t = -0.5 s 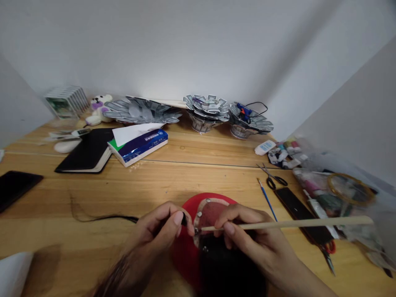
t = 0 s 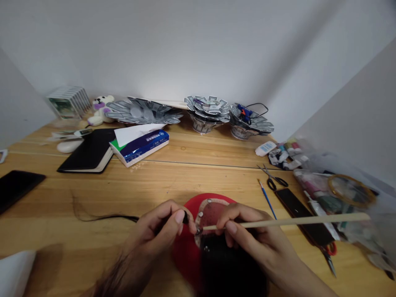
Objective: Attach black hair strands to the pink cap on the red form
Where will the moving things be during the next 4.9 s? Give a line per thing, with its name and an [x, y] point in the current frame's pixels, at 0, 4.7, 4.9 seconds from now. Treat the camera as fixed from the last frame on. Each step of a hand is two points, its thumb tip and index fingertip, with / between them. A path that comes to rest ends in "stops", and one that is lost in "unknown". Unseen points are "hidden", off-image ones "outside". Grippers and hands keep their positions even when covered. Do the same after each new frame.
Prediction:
long wooden stick: [286, 222] [231, 184] [232, 184]
bundle of black hair strands: [134, 219] [144, 215] [144, 216]
left hand: [191, 210]/[188, 231] [181, 250]/[201, 229] [187, 247]/[201, 237]
right hand: [222, 219]/[218, 234] [211, 182]/[216, 193] [211, 184]/[219, 199]

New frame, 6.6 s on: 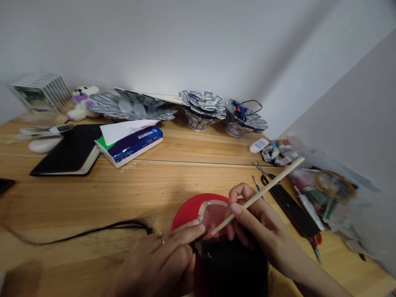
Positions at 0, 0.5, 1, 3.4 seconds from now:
long wooden stick: [257, 196] [260, 195] [264, 198] [321, 257]
bundle of black hair strands: [139, 224] [140, 225] [141, 225] [124, 246]
left hand: [185, 248]/[196, 250] [187, 249]/[196, 251] [183, 247]/[199, 243] [191, 257]/[204, 260]
right hand: [228, 197]/[228, 208] [228, 202]/[229, 212] [230, 201]/[231, 212] [291, 236]/[280, 214]

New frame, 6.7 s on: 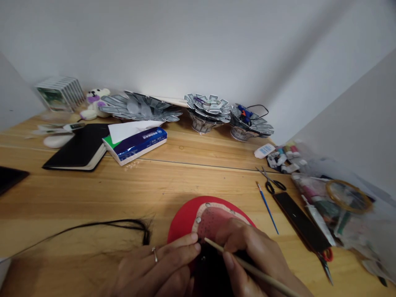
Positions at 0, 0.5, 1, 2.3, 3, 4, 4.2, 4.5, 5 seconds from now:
long wooden stick: [255, 271] [273, 268] [293, 237] [298, 225] [295, 222] [276, 209] [275, 209] [278, 212] [290, 232]
bundle of black hair strands: hidden hidden [139, 224] [122, 232] [124, 230] [131, 226] stops
right hand: [219, 252]/[223, 267] [221, 241]/[225, 256] [221, 226]/[226, 244] [222, 221]/[222, 236] [222, 221]/[222, 234] [222, 213]/[222, 225] [223, 214]/[226, 233] [225, 217]/[225, 234] [229, 229]/[228, 238]

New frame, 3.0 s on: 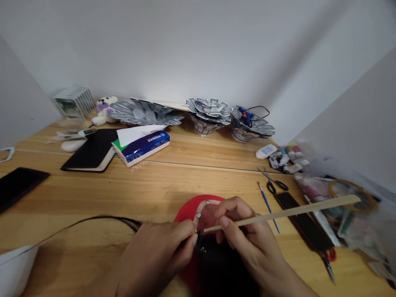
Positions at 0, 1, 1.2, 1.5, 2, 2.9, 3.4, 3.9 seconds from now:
long wooden stick: [282, 214] [265, 202] [264, 203] [267, 205] [277, 223] [240, 263] [278, 231] [275, 213]
bundle of black hair strands: [132, 224] [139, 219] stops
left hand: [188, 238]/[190, 252] [181, 239]/[194, 248] [181, 236]/[192, 247] [182, 233]/[189, 249] [185, 231]/[193, 246] [183, 232]/[190, 246] [185, 232]/[190, 248] [189, 226]/[190, 247]
right hand: [218, 215]/[217, 225] [217, 207]/[218, 217] [218, 207]/[221, 225] [221, 210]/[221, 226] [224, 221]/[223, 230] [221, 251]/[213, 263] [222, 224]/[220, 233] [221, 218]/[217, 236]

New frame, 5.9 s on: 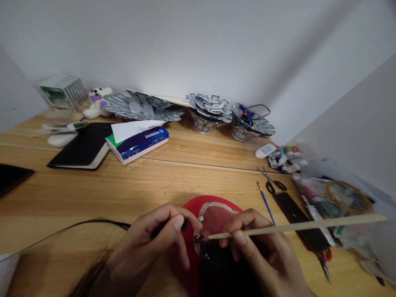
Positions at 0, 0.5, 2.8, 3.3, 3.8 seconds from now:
long wooden stick: [295, 227] [306, 246] [365, 227] [260, 259] [301, 264]
bundle of black hair strands: [125, 226] [113, 237] hidden [78, 290] outside
left hand: [188, 215]/[195, 233] [185, 220]/[174, 251] unknown
right hand: [232, 228]/[229, 242] [227, 235]/[223, 250] [265, 200]/[264, 216] [216, 230]/[221, 232] [208, 225]/[231, 238]

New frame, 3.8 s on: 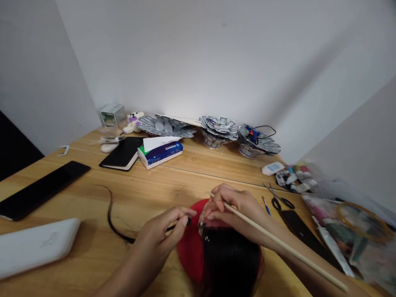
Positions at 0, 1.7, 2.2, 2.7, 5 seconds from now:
long wooden stick: [272, 238] hidden [226, 241] [275, 224] [234, 240]
bundle of black hair strands: [129, 239] [156, 216] [154, 215] [160, 212] hidden
left hand: [187, 217]/[189, 231] [195, 248]/[197, 250] [187, 245]/[194, 248] [193, 252]/[198, 252] unknown

